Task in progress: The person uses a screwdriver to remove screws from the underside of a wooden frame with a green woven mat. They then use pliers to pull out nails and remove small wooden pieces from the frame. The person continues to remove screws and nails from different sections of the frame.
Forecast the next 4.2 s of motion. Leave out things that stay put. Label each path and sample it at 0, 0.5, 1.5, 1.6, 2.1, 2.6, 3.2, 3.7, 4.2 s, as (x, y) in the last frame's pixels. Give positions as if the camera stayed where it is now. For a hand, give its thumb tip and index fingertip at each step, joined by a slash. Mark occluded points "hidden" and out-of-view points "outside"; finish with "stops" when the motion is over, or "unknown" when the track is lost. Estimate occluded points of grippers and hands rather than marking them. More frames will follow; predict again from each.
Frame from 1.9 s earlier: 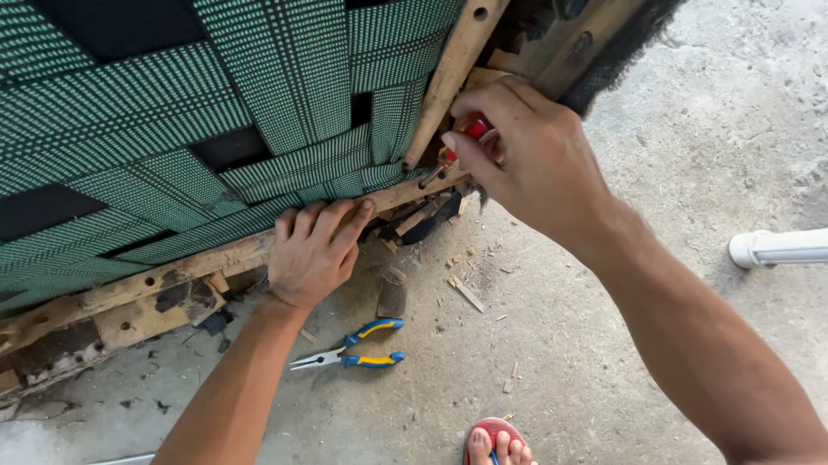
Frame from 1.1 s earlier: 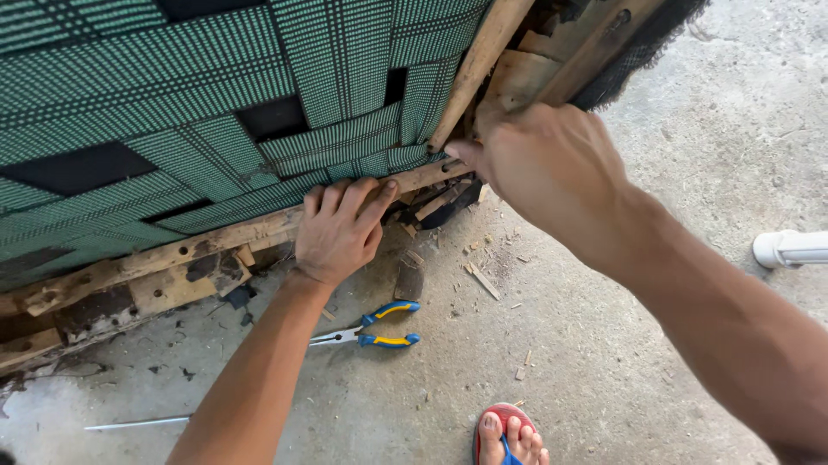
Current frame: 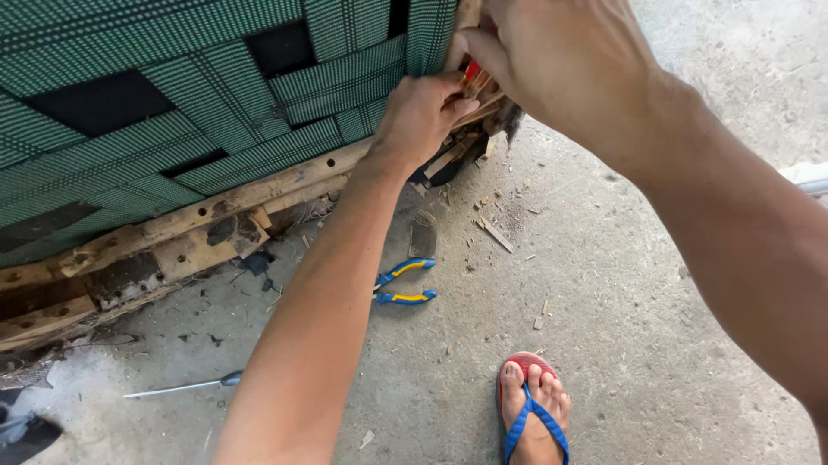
red-handled screwdriver: (471, 72) (461, 71) (445, 73) (448, 71) (462, 74) (484, 70) (473, 69) (486, 81) (483, 80)
left hand: (475, 103)/(468, 98) (441, 151)/(436, 136) (437, 155)/(433, 124) (436, 156)/(433, 127) (426, 136)/(426, 122) (470, 118)/(449, 98) (486, 110)/(476, 75) (501, 119)/(486, 74) (498, 132)/(480, 70)
right hand: (465, 44)/(485, 37) (447, 79)/(468, 51) (432, 94)/(450, 49) (434, 95)/(457, 50) (435, 82)/(438, 39) (457, 82)/(475, 53) (462, 76)/(470, 59) (472, 96)/(487, 75) (478, 90)/(481, 66)

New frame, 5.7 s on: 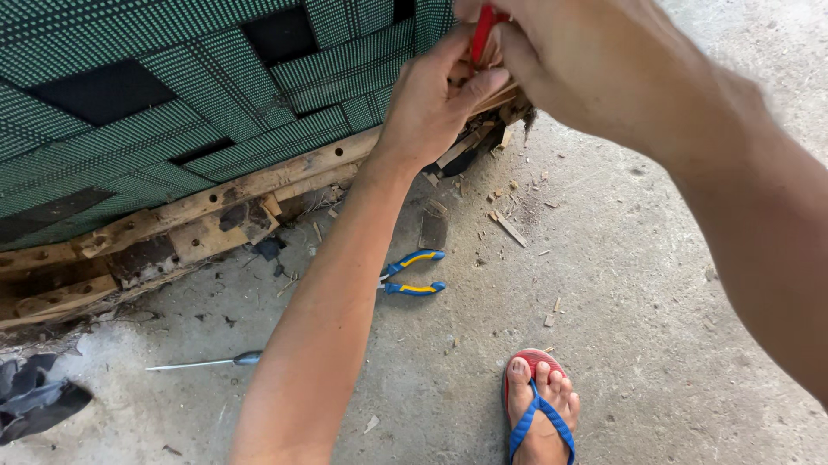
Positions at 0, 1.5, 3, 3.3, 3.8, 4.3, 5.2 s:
red-handled screwdriver: (483, 35) (505, 49) (577, 53) (277, 137) (127, 163) (145, 178) (121, 208)
left hand: (507, 76)/(499, 29) (463, 109)/(452, 105) (366, 234)/(353, 229) (157, 424)/(165, 417) (182, 461)/(185, 436) (236, 329)/(238, 314) (239, 224)/(212, 201)
right hand: (497, 32)/(478, 18) (468, 74)/(497, 10) (568, 94)/(594, 39) (304, 148)/(279, 85) (141, 162)/(104, 130) (150, 178)/(118, 144) (128, 209)/(89, 182)

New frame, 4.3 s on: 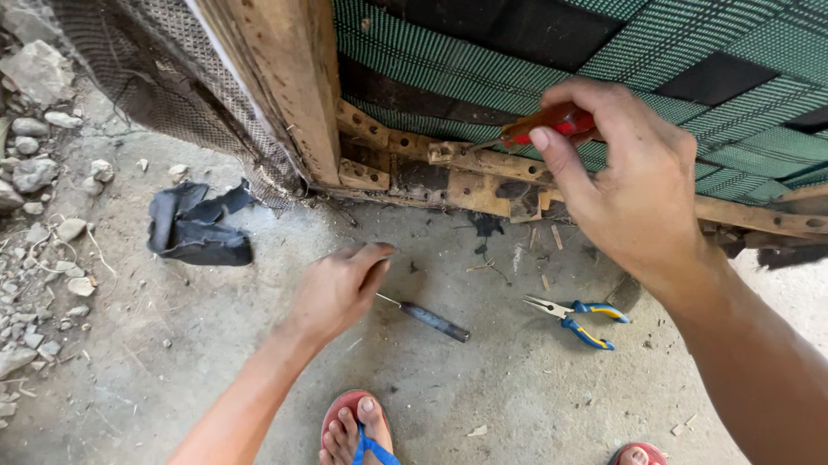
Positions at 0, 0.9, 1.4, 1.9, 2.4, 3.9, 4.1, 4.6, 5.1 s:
red-handled screwdriver: (537, 128) (517, 143) (489, 149) hidden hidden hidden hidden hidden hidden
left hand: (382, 267)/(385, 253) (447, 182)/(441, 151) (444, 184)/(437, 152) (444, 175)/(438, 145) (443, 178)/(420, 148) (483, 157)/(479, 150) (482, 155)/(489, 141) (478, 159)/(477, 150) (479, 166)/(480, 156)
right hand: (537, 130)/(553, 93) (512, 145)/(524, 110) (487, 166)/(488, 130) (512, 170)/(530, 149) (511, 163)/(520, 146) (488, 58)/(470, 104) (485, 56)/(475, 116) (433, 65)/(441, 120) (469, 75)/(460, 132)

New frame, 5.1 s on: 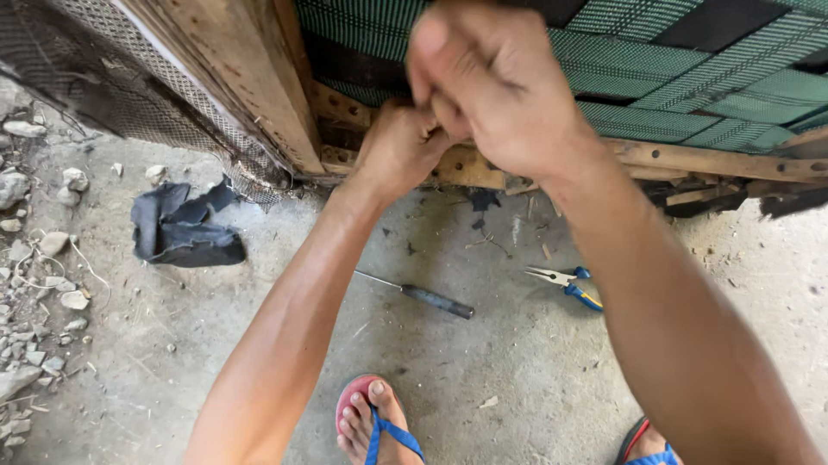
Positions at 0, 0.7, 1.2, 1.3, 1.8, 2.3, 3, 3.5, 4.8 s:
left hand: (469, 125)/(469, 115) (465, 117)/(471, 104) (452, 118)/(459, 107) (448, 121)/(453, 112) (455, 120)/(457, 112) (449, 122)/(451, 115) (468, 121)/(458, 122) (438, 129)/(443, 122) (439, 125)/(448, 124)
right hand: (448, 17)/(444, 86) outside/(425, 49) outside/(416, 55) outside/(416, 46) (422, 8)/(415, 55) (443, 94)/(452, 56) (463, 133)/(517, 76) (508, 156)/(469, 153) (490, 128)/(473, 101)

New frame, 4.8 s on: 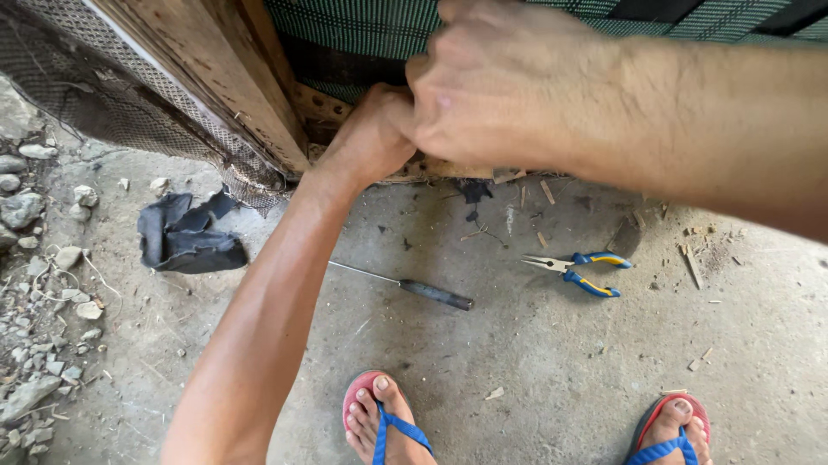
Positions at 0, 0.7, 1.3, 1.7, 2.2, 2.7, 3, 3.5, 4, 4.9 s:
left hand: (429, 121)/(437, 119) (432, 116)/(429, 122) (439, 115)/(434, 89) (461, 115)/(458, 81) (448, 106)/(451, 92) (456, 105)/(457, 91) (451, 114)/(447, 109) (455, 113)/(454, 101) (458, 112)/(449, 86) (427, 122)/(418, 104)
right hand: (473, 115)/(454, 90) (473, 117)/(435, 95) (466, 101)/(421, 69) (501, 106)/(493, 98) (447, 91)/(447, 49) (477, 97)/(453, 56) (461, 101)/(414, 67) (442, 102)/(437, 67) (457, 95)/(424, 48) (524, 109)/(487, 85)

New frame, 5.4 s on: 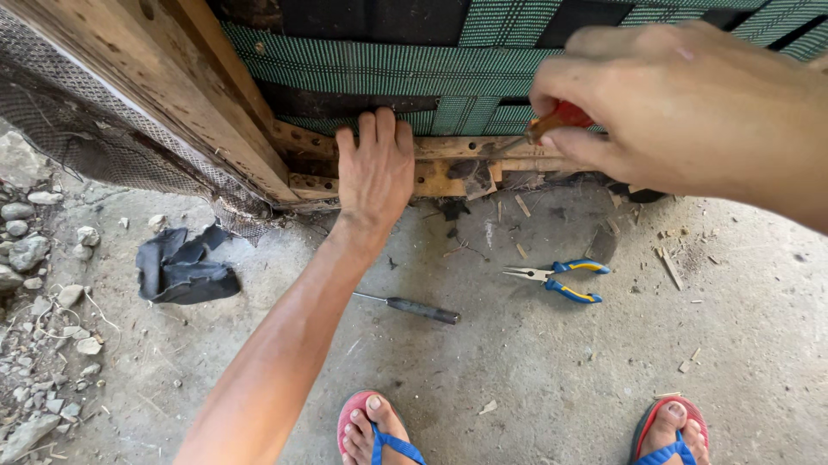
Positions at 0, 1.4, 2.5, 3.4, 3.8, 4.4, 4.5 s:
red-handled screwdriver: (549, 124) (603, 151) (577, 161) (554, 90) (495, 109) (493, 131) (490, 122)
left hand: (399, 149)/(393, 133) (393, 143)/(385, 151) (400, 154)/(384, 164) (370, 234)/(379, 239) (305, 265)/(313, 272) (283, 330)/(273, 329) (278, 330)/(271, 328)
right hand: (559, 147)/(564, 113) (601, 169)/(608, 137) (570, 179)/(580, 152) (545, 111)/(568, 54) (489, 92)/(486, 72) (478, 133)/(484, 100) (474, 128)/(479, 90)

